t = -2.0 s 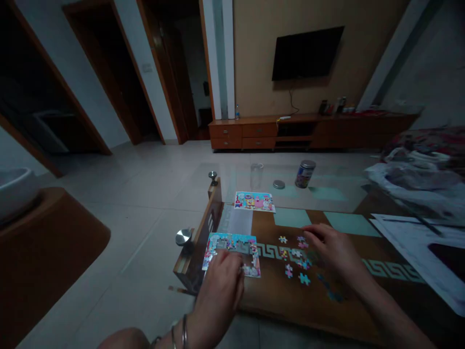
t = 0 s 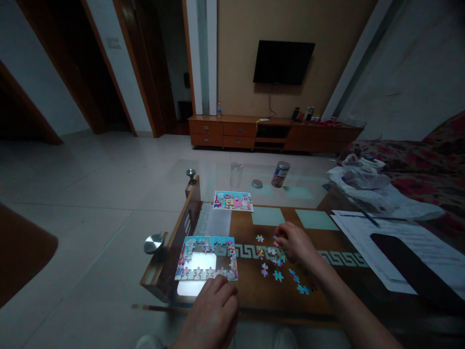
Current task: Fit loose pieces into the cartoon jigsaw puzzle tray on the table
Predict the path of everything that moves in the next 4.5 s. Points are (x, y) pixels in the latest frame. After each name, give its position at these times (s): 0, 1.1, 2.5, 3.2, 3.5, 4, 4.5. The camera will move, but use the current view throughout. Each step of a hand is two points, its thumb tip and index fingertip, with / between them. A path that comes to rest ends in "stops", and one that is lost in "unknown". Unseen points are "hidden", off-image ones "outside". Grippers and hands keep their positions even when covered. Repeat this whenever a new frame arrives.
blue and purple jigsaw piece: (276, 238) (276, 233) (250, 232) (217, 238) (203, 241) (199, 240) (199, 231)
left hand: (233, 306)/(238, 312) (232, 307)/(239, 317) (251, 324)/(240, 328) (216, 279)/(223, 280) (197, 248)/(202, 241) (197, 237)/(195, 240) (195, 229)/(194, 228)
right hand: (279, 239)/(277, 238) (280, 232)/(276, 235) (254, 230)/(249, 230) (219, 236)/(216, 234) (204, 237)/(209, 240) (198, 237)/(201, 243) (203, 232)/(201, 236)

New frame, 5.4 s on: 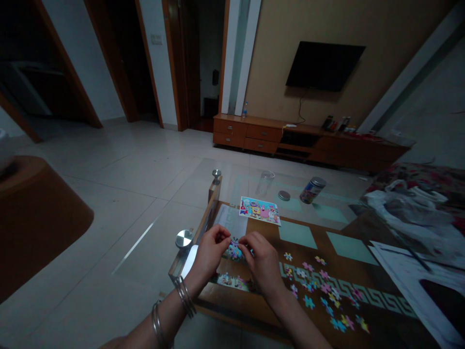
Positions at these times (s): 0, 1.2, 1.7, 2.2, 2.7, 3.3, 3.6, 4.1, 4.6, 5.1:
blue and purple jigsaw piece: (235, 242) (224, 233) (229, 237) (231, 238) (233, 241) (236, 243) (231, 251) (228, 252) (231, 252) (233, 253)
left hand: (232, 239)/(229, 238) (224, 236)/(225, 230) (228, 241)/(228, 232) (230, 237)/(227, 236) (233, 240)/(229, 239) (222, 236)/(224, 235) (217, 241)/(223, 238) (217, 244)/(223, 241) (222, 260)/(229, 259) (232, 282)/(236, 271)
right hand: (242, 243)/(239, 248) (245, 244)/(240, 246) (243, 245)/(238, 248) (240, 244)/(237, 246) (239, 245)/(237, 248) (242, 246)/(240, 248) (238, 252)/(236, 255) (235, 251)/(234, 254) (240, 249)/(237, 253) (237, 247)/(235, 248)

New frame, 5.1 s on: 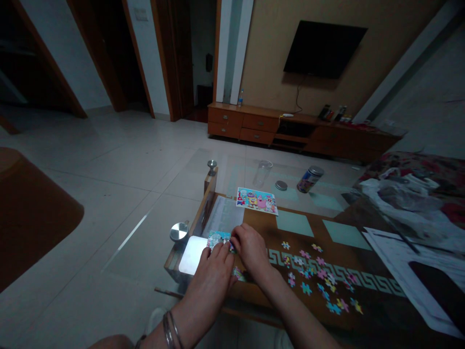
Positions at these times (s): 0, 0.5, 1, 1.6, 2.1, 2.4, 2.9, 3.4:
left hand: (230, 273)/(234, 262) (227, 270)/(233, 260) (227, 266)/(233, 258) (223, 263)/(232, 255) (212, 254)/(227, 249) (214, 254)/(229, 249) (210, 246)/(224, 239) (208, 232)/(211, 231)
right hand: (235, 238)/(233, 240) (235, 238)/(233, 239) (235, 238)/(233, 239) (235, 237)/(233, 239) (235, 238)/(233, 239) (236, 238)/(234, 239) (237, 237)/(234, 239) (280, 235)/(271, 235)

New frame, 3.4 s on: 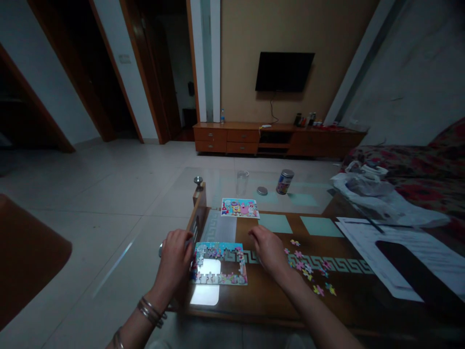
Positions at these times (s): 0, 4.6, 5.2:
left hand: (190, 242)/(193, 241) outside (249, 348)/(257, 302)
right hand: (255, 235)/(248, 236) (295, 270)/(296, 274) (295, 267)/(296, 273)

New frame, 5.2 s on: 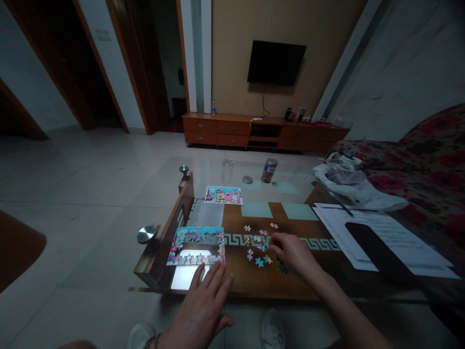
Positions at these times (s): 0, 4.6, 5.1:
right hand: (272, 246)/(272, 251) (254, 225)/(250, 227) (254, 225)/(250, 228)

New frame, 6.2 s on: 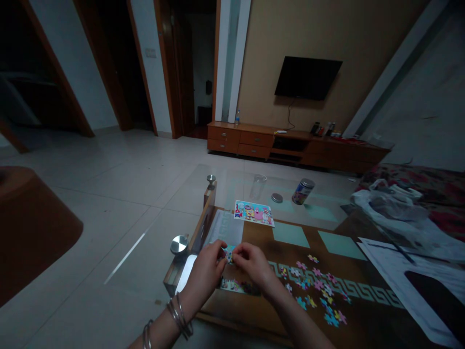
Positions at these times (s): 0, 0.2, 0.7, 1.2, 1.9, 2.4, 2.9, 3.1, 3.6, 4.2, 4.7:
left hand: (223, 259)/(228, 252) (226, 254)/(227, 252) (224, 252)/(228, 252) (225, 253)/(230, 253) (216, 254)/(224, 251) (221, 258)/(229, 256) (221, 259)/(230, 259) (222, 260)/(230, 259) (221, 261)/(231, 257) (228, 261)/(231, 257) (233, 259)/(229, 256)
right hand: (234, 256)/(234, 258) (230, 253)/(232, 255) (233, 258)/(230, 257) (234, 259)/(233, 259) (242, 266)/(241, 264) (239, 268)/(238, 266) (240, 268)/(239, 266) (240, 268)/(240, 265) (240, 267)/(239, 264) (239, 258)/(237, 261) (238, 257)/(237, 263)

